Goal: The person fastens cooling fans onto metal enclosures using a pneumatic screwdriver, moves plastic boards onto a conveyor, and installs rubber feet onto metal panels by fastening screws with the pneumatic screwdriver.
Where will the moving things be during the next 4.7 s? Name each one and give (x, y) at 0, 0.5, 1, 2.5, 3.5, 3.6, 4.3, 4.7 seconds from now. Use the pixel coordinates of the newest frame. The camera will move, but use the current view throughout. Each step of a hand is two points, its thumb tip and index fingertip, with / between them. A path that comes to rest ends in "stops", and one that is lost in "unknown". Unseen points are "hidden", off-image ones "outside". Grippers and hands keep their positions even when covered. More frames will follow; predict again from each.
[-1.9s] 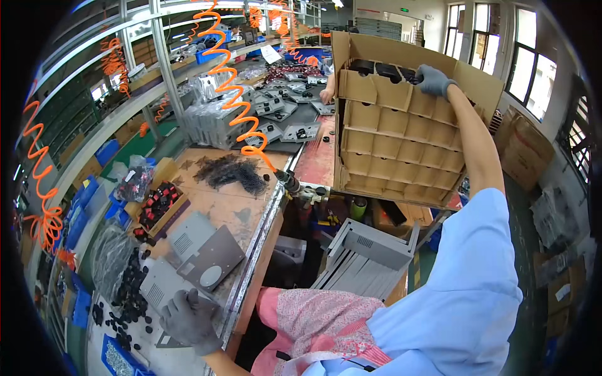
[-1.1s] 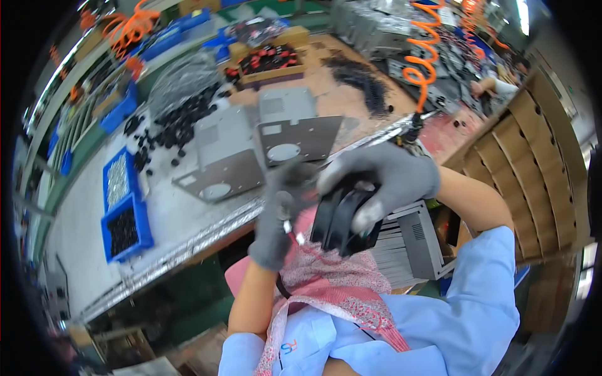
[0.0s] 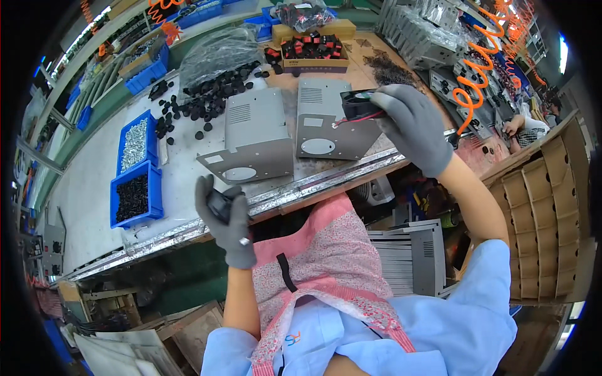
gray metal enclosure panel: (254, 139) (254, 139) (254, 139) (254, 139) (262, 141) (260, 141) (271, 137) (268, 137)
black cooling fan: (223, 204) (240, 210) (231, 212) (252, 173) (249, 177) (247, 178) (268, 171) (268, 170)
black cooling fan: (361, 104) (349, 105) (325, 139) stops
black wire fan grille: hidden hidden hidden hidden (410, 130) (403, 134) (363, 139) (350, 158)
black wire fan grille: hidden hidden hidden hidden (408, 128) (402, 131) (361, 138) (349, 157)
left hand: (238, 198)/(202, 180) (248, 199)/(231, 165) (188, 205)/(229, 174) (210, 188)/(207, 179) (253, 182)/(241, 168) (252, 183)/(240, 169) (275, 179)/(249, 166) (276, 179)/(250, 158)
right hand: (384, 120)/(376, 97) (356, 115)/(348, 107) (339, 93)/(325, 86) (339, 50)/(327, 45) (394, 127)/(416, 121) (387, 134)/(410, 126) (343, 147)/(372, 131) (335, 163)/(362, 145)

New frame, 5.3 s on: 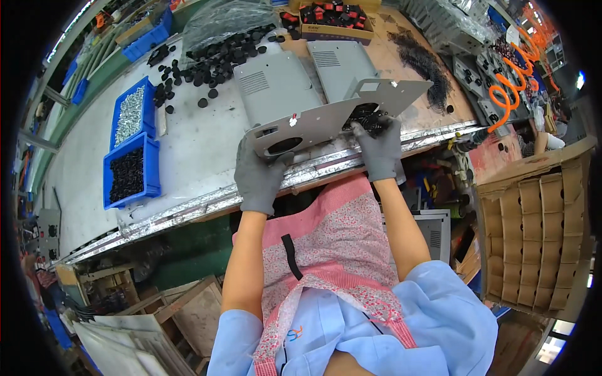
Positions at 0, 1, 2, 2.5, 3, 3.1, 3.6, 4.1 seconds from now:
black wire fan grille: (375, 123) (300, 152) (288, 156) stops
pneumatic screwdriver with orange hose: (472, 141) (472, 141) (467, 147) (465, 149) (470, 149) (472, 151) (375, 215) (309, 222)
handful of black screws: hidden hidden hidden hidden (128, 165) (122, 171) (124, 171) (239, 194)
left hand: (289, 157)/(261, 127) (280, 153)/(250, 127) (139, 163)/(127, 158) (149, 152)/(146, 153) (124, 152)/(135, 157) (107, 157)/(122, 153) (114, 158)/(120, 153) (220, 177)/(230, 173)
right hand: (355, 127)/(379, 122) (316, 151)/(313, 142) (450, 119)/(450, 106) (468, 146)/(473, 138) (471, 148)/(474, 138) (477, 156)/(477, 140) (398, 233)/(391, 191) (318, 247)/(318, 201)

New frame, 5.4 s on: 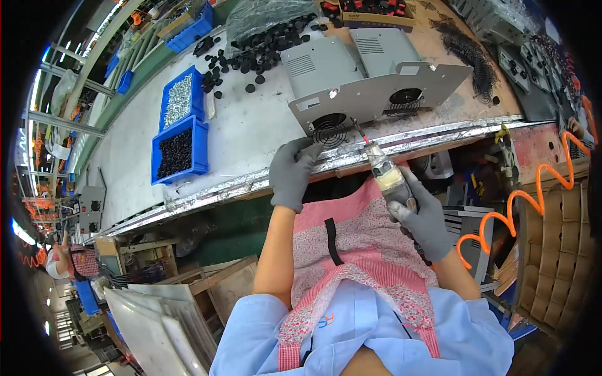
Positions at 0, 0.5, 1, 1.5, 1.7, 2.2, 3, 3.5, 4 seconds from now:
black cooling fan: (328, 120) (328, 120) (328, 120) (328, 121) (339, 128) (344, 124) (339, 118) (336, 128) (341, 126)
black wire fan grille: (330, 134) (333, 142) (338, 130) (343, 124) (351, 128) (349, 129) (345, 131) stops
pneumatic screwdriver with orange hose: (389, 180) (386, 184) (388, 177) (387, 172) (395, 175) (407, 181) (399, 180) (391, 178) (364, 204)
left hand: (317, 146)/(305, 142) (317, 149)/(313, 146) (323, 142)/(319, 136) (321, 94)/(328, 89) (344, 113)/(351, 109) (350, 114)/(353, 115) (343, 112)/(350, 112) (323, 104)/(330, 99) (285, 153)/(299, 146)
right hand: (392, 207)/(401, 172) (387, 209)/(397, 173) (387, 203)/(397, 168) (388, 196)/(398, 160) (396, 199)/(404, 165) (410, 200)/(414, 165) (409, 184)/(404, 158) (404, 181)/(396, 158) (375, 219)/(371, 185)

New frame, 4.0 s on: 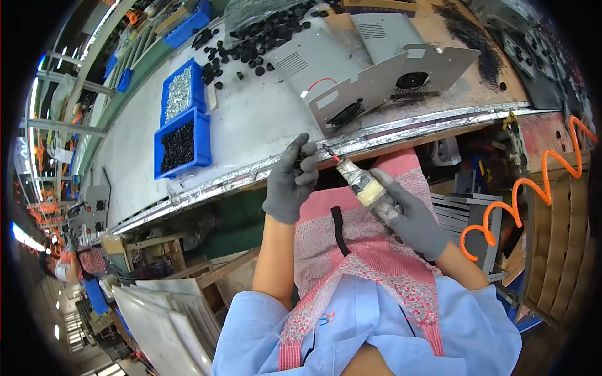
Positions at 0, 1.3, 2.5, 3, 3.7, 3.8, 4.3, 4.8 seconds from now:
pneumatic screwdriver with orange hose: (371, 193) (363, 203) (381, 191) (371, 185) (376, 192) (376, 192) (362, 200) (357, 201)
handful of black screws: (300, 164) (308, 171) hidden hidden (287, 151) (279, 146) (306, 170) (308, 168)
left hand: (287, 144)/(301, 135) (298, 151)/(311, 145) (336, 144)/(342, 106) (332, 138)/(330, 119) (285, 126)/(294, 118) (263, 130)/(281, 123) (294, 152)/(307, 147) (300, 150)/(308, 138)
right hand: (382, 209)/(377, 173) (373, 217)/(367, 183) (392, 205)/(387, 173) (384, 193)/(374, 166) (385, 199)/(377, 175) (384, 204)/(379, 175) (370, 220)/(370, 182) (366, 221)/(364, 184)

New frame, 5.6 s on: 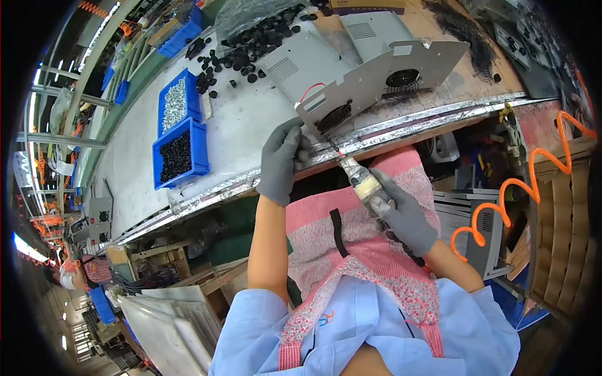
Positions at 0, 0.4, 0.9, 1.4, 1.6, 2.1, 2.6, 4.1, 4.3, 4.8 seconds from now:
black cooling fan: (333, 117) (334, 116) (333, 115) (333, 115) (333, 115) (333, 115) (333, 115) (333, 115) (334, 114) (303, 116)
black wire fan grille: (335, 119) (336, 118) (335, 118) (335, 118) (335, 118) (335, 118) (335, 118) (336, 118) (337, 116) (305, 118)
pneumatic screwdriver with orange hose: (369, 189) (362, 185) (365, 194) (356, 197) (356, 197) (355, 200) (387, 177) (392, 163) (394, 159) (398, 172)
handful of black screws: hidden hidden (294, 154) (301, 170) (301, 170) hidden hidden hidden hidden hidden
left hand: (294, 128)/(305, 126) (304, 125)/(316, 136) (279, 141)/(296, 134) (295, 149)/(306, 144) (294, 147)/(308, 148) (297, 146)/(314, 153) (307, 135)/(306, 131) (333, 134)/(327, 119) (332, 134)/(326, 118) (304, 132)/(293, 120)
right hand: (376, 203)/(374, 171) (367, 195)/(366, 166) (370, 205)/(370, 175) (367, 215)/(364, 176) (363, 215)/(364, 178) (363, 220)/(361, 183) (391, 192)/(390, 164) (422, 152)/(388, 163) (428, 145)/(392, 166) (425, 170)/(396, 158)

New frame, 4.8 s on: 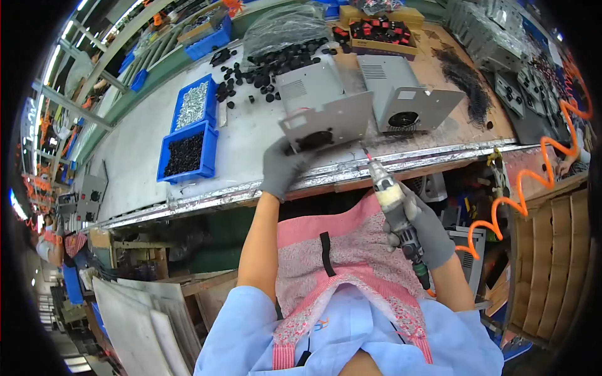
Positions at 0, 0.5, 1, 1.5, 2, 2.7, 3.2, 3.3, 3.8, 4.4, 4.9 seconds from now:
gray metal enclosure panel: (323, 107) (303, 107) stops
gray metal enclosure panel: (403, 94) (403, 94) (403, 94) (403, 94) (403, 94) (403, 94) (403, 94) (403, 94) (407, 97) (400, 106) (401, 113)
black cooling fan: (313, 139) (282, 135) stops
black cooling fan: (403, 118) (403, 118) (403, 118) (403, 118) (403, 118) (403, 118) (403, 118) (403, 118) (404, 118) (407, 129) (414, 143)
black wire fan grille: (314, 142) (283, 137) (283, 137) (283, 137) (283, 137) (283, 137) (283, 137) (283, 137) (283, 137) (283, 137) hidden
black wire fan grille: (400, 130) (400, 130) (400, 130) (400, 130) (400, 130) (400, 130) (403, 130) (403, 129) (424, 124) (414, 143) hidden
pneumatic screwdriver with orange hose: (391, 199) (372, 208) (389, 214) (403, 221) (414, 219) (412, 206) (433, 184) (433, 183) (437, 176) (444, 193) (447, 202)
handful of black screws: hidden (312, 168) (339, 180) (363, 180) (385, 173) (382, 167) hidden hidden hidden hidden hidden
left hand: (311, 154)/(302, 142) (297, 153)/(317, 147) (336, 163)/(351, 160) (358, 152)/(367, 161) (381, 145)/(391, 158) (381, 141)/(392, 146) (359, 125)/(370, 136) (359, 120)/(369, 132) (394, 94)/(396, 94) (411, 129)/(411, 128) (418, 132)/(417, 134)
right hand: (416, 197)/(391, 188) (379, 217)/(376, 192) (396, 224)/(391, 200) (413, 233)/(406, 207) (422, 229)/(417, 205) (422, 211)/(412, 194) (439, 190)/(437, 173) (439, 189)/(437, 171) (443, 185)/(442, 165) (448, 198)/(448, 178) (449, 209)/(454, 193)

